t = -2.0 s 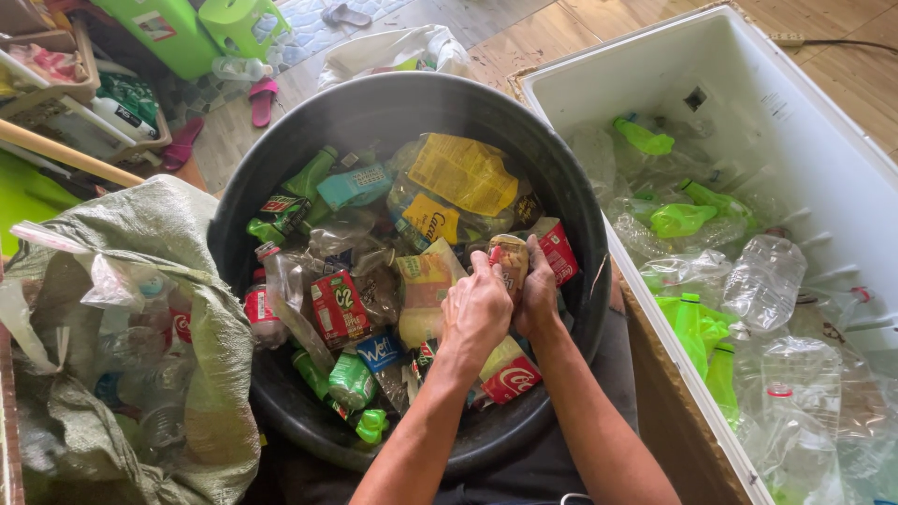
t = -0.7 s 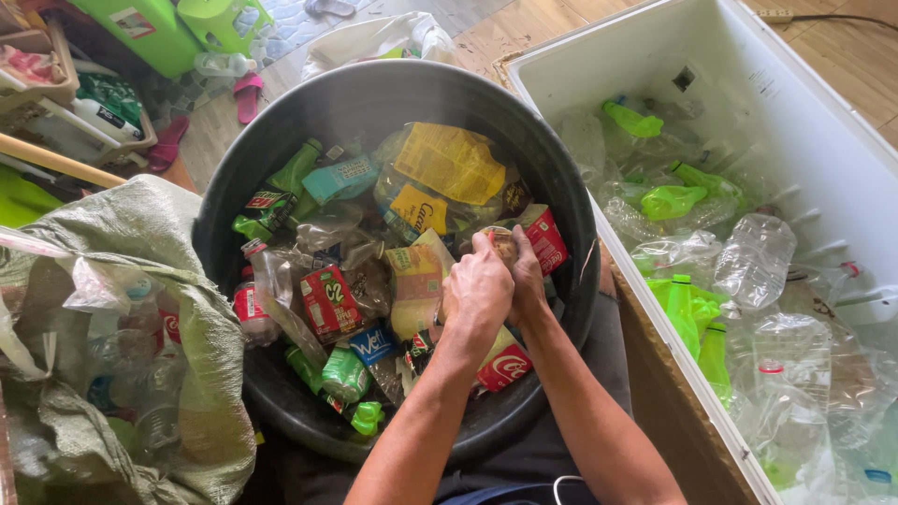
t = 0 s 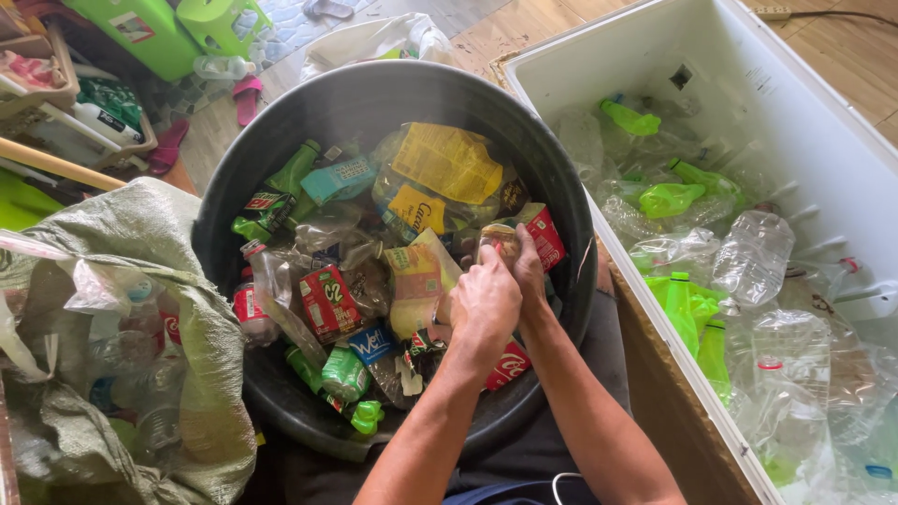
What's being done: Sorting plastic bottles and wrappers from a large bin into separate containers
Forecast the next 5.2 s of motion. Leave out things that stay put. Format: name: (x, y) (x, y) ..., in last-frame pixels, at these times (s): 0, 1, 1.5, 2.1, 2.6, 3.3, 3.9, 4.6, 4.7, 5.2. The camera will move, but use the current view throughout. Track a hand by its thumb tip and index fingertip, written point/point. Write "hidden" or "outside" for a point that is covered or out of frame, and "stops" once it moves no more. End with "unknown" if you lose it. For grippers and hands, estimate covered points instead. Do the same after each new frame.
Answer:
small Lucky Day plastic bottle: (500, 248) (494, 265) (497, 267) (496, 269) (500, 271) (500, 271) (497, 274) (501, 274) (506, 271) (481, 274)
red utility knife: hidden (488, 271) (488, 281) (489, 293) (488, 306) (485, 321) (480, 329) (479, 335) (476, 353) (435, 321)
brown Lucky Day label with white backing: (501, 251) (494, 267) (496, 269) (496, 271) (500, 271) (500, 272) (497, 275) (501, 274) (506, 271) (481, 275)
left hand: (500, 266)/(495, 272) (487, 297)/(487, 294) (487, 309)/(488, 303) (487, 314)/(486, 312) (480, 331)/(483, 325) (479, 349)/(480, 343) (477, 357)/(471, 349) (477, 365)/(471, 352) (471, 383)/(462, 362) (456, 321)/(443, 315)
right hand: (517, 222)/(497, 233) (511, 231)/(490, 246) (519, 229)/(487, 246) (515, 231)/(496, 246) (523, 227)/(509, 242) (521, 228)/(513, 242) (527, 236)/(506, 247) (530, 236)/(514, 242) (538, 233)/(522, 237) (515, 229)/(479, 243)

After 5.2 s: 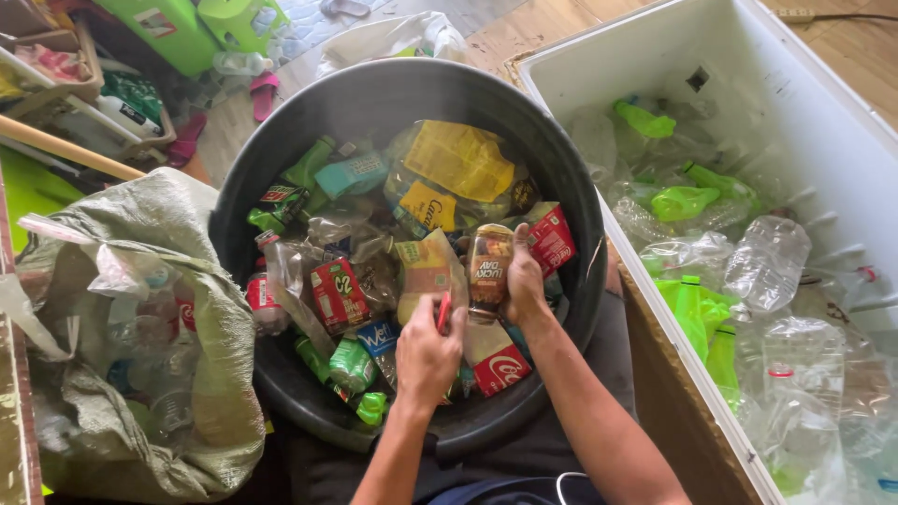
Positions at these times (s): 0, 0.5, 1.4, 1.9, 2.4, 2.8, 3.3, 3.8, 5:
small Lucky Day plastic bottle: (490, 268) (471, 270) (477, 280) (476, 277) (471, 275) (476, 274) (490, 274) (482, 273) (425, 290)
red utility knife: (443, 311) (455, 269) (456, 272) (459, 263) (460, 274) (466, 282) (470, 323) (467, 309) (371, 299)
brown Lucky Day label with white backing: (490, 269) (471, 273) (477, 282) (478, 280) (473, 277) (478, 277) (490, 276) (482, 274) (428, 289)
left hand: (464, 311)/(451, 307) (471, 270)/(451, 269) (458, 281)/(460, 284) (460, 273)/(460, 277) (459, 285)/(457, 291) (465, 295)/(465, 299) (463, 345)/(468, 340) (457, 327)/(454, 309) (388, 301)/(385, 286)
right hand: (524, 223)/(488, 237) (463, 211)/(460, 247) (494, 244)/(469, 250) (496, 249)/(474, 259) (493, 243)/(471, 258) (493, 241)/(476, 261) (515, 233)/(496, 247) (512, 234)/(484, 245) (449, 287)/(440, 249)

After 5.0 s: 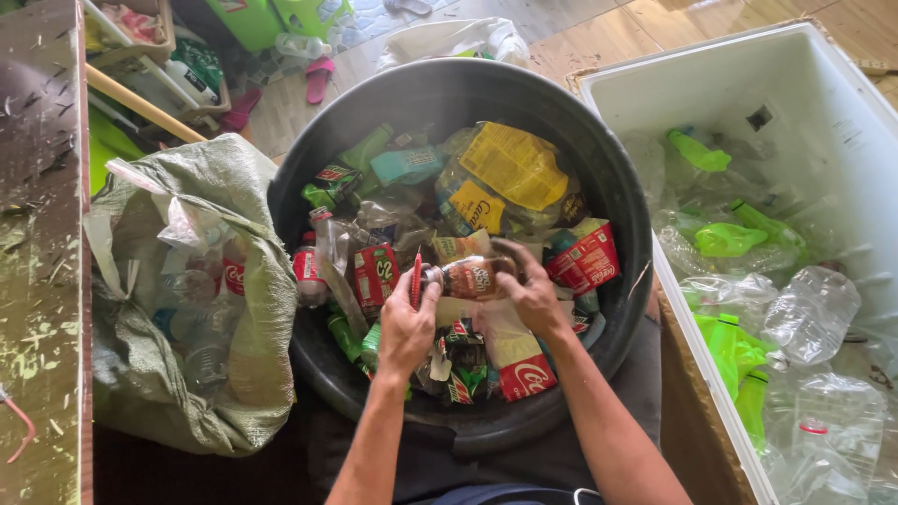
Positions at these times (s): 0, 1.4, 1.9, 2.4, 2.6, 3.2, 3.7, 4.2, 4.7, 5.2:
small Lucky Day plastic bottle: (470, 278) (489, 250) (485, 255) (494, 258) (500, 259) (495, 273) (478, 286) (480, 290) (473, 291) (482, 282)
red utility knife: (417, 279) (475, 289) (466, 284) (471, 285) (487, 292) (468, 280) (442, 278) (463, 265) (433, 258) (443, 265)
brown Lucky Day label with white backing: (473, 278) (486, 252) (482, 257) (491, 259) (497, 260) (493, 273) (476, 286) (478, 292) (471, 288) (484, 296)
left hand: (434, 283)/(431, 268) (472, 314)/(464, 277) (466, 306)/(456, 272) (469, 303)/(463, 277) (481, 313)/(480, 284) (473, 286)/(465, 278) (451, 285)/(451, 286) (470, 271)/(460, 274) (452, 254)/(450, 254) (465, 267)/(468, 274)
right hand: (493, 279)/(489, 240) (496, 262)/(498, 250) (486, 266)/(493, 247) (488, 270)/(497, 249) (491, 269)/(503, 245) (474, 278)/(485, 262) (459, 292)/(481, 260) (457, 313)/(472, 286) (470, 292)/(474, 274) (491, 265)/(485, 259)

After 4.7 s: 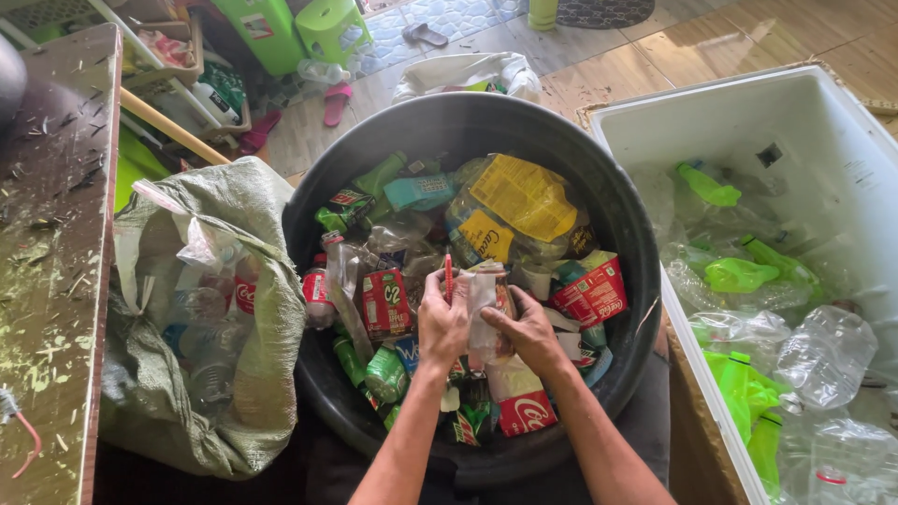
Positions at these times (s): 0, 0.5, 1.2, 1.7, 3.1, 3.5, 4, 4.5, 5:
small Lucky Day plastic bottle: (485, 311) (495, 303) (491, 302) (504, 305) (557, 286) (532, 288) (551, 274) (547, 288) (590, 274)
red utility knife: (448, 278) (457, 285) (459, 283) (458, 289) (394, 292) (439, 282) (526, 287) (523, 279) (576, 268)
brown Lucky Day label with white backing: (484, 309) (496, 317) (486, 320) (497, 322) (444, 308) (487, 354) stops
left hand: (467, 274)/(464, 274) (479, 288)/(482, 295) (486, 284)/(484, 308) (488, 302)/(482, 319) (427, 302)/(417, 302) (466, 284)/(459, 280) (550, 298)/(534, 281) (551, 290)/(542, 292) (603, 286)/(586, 267)
right hand: (482, 313)/(488, 295) (505, 287)/(498, 280) (468, 324)/(487, 277) (516, 323)/(505, 287) (583, 270)/(565, 265) (544, 265)/(531, 260) (554, 271)/(545, 268) (601, 271)/(549, 262) (616, 284)/(577, 257)

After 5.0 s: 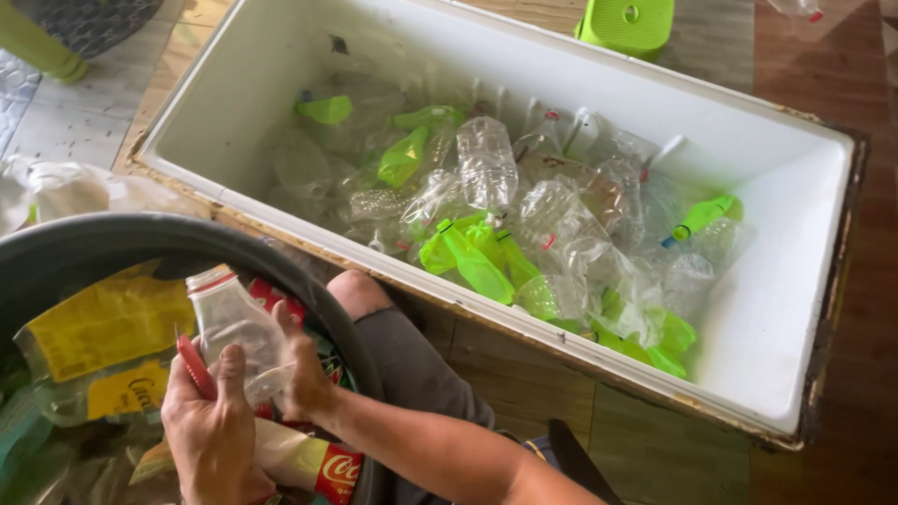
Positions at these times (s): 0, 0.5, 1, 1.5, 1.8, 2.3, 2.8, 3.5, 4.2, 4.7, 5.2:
small Lucky Day plastic bottle: (241, 334) (364, 253) (496, 249) hidden hidden hidden hidden hidden hidden hidden hidden
red utility knife: (195, 366) (328, 263) (476, 226) (311, 270) (185, 399) outside outside outside (267, 442) (277, 439) (278, 447)
crushed clear plastic with yellow Canola label: (109, 345) (109, 345) (109, 345) (109, 345) (146, 316) (99, 372) (96, 383) (140, 464) (221, 434) (227, 430) (231, 429)
clear water bottle with blue label: hidden hidden hidden hidden hidden hidden hidden (71, 412) (71, 412) (94, 384) (135, 387)
left hand: (235, 354)/(218, 342) (363, 265)/(365, 267) (487, 243)/(475, 247) (336, 288)/(330, 267) (192, 399)/(197, 383) outside/(141, 487) (191, 502)/(195, 479) outside/(161, 483) (261, 452)/(256, 431) (275, 453)/(263, 433) (279, 457)/(260, 437)
right hand: (288, 304)/(233, 317) (366, 307)/(360, 293) (474, 282)/(464, 268) (358, 272)/(347, 258) (216, 357)/(199, 268) (180, 440)/(147, 398) (162, 340)/(153, 336) (241, 460)/(218, 428) (160, 394)/(189, 366) (170, 372)/(150, 347) (193, 363)/(180, 330)

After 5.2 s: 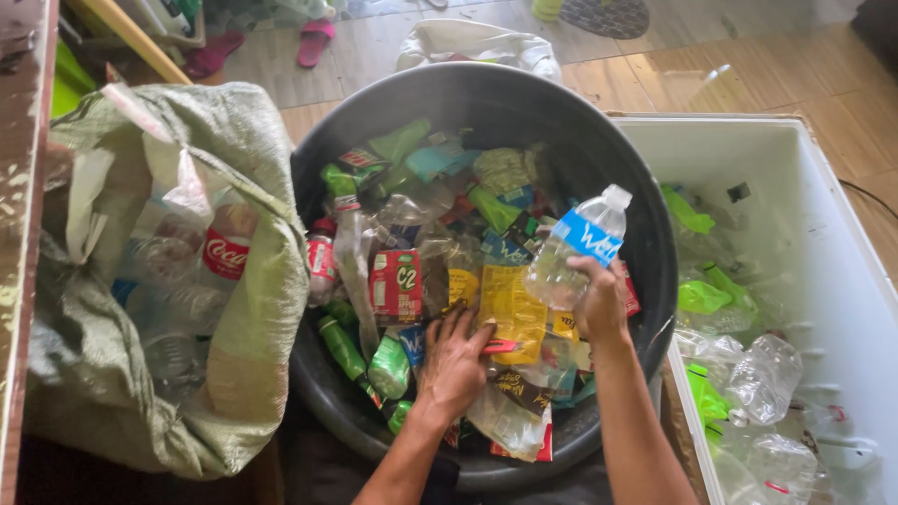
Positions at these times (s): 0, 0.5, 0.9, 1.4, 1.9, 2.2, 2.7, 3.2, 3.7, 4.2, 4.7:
red utility knife: (498, 348) (488, 330) (540, 294) (598, 281) (594, 282) (589, 285) (583, 289) (583, 293) (577, 297) (569, 307) (569, 322)
crushed clear plastic with yellow Canola label: (500, 306) (520, 283) stops
clear water bottle with blue label: (579, 247) (600, 295) (599, 295) (597, 293) (599, 293) (593, 296) (597, 298) (596, 297) (585, 296) (603, 301) (591, 300)
left hand: (492, 353)/(494, 329) (496, 340)/(498, 312) (548, 312)/(547, 282) (600, 293)/(587, 293) (598, 297)/(574, 296) (591, 302)/(567, 305) (584, 307)/(563, 311) (582, 311)/(564, 316) (575, 316)/(559, 322) (570, 323)/(551, 332) (571, 339)/(548, 346)
right hand: (573, 263)/(577, 237) (641, 285)/(577, 265) (630, 278)/(580, 266) (621, 267)/(587, 275) (619, 264)/(587, 268) (615, 263)/(581, 273) (622, 259)/(582, 271) (619, 255)/(579, 266) (612, 260)/(573, 266) (621, 253)/(587, 258) (611, 271)/(581, 273)

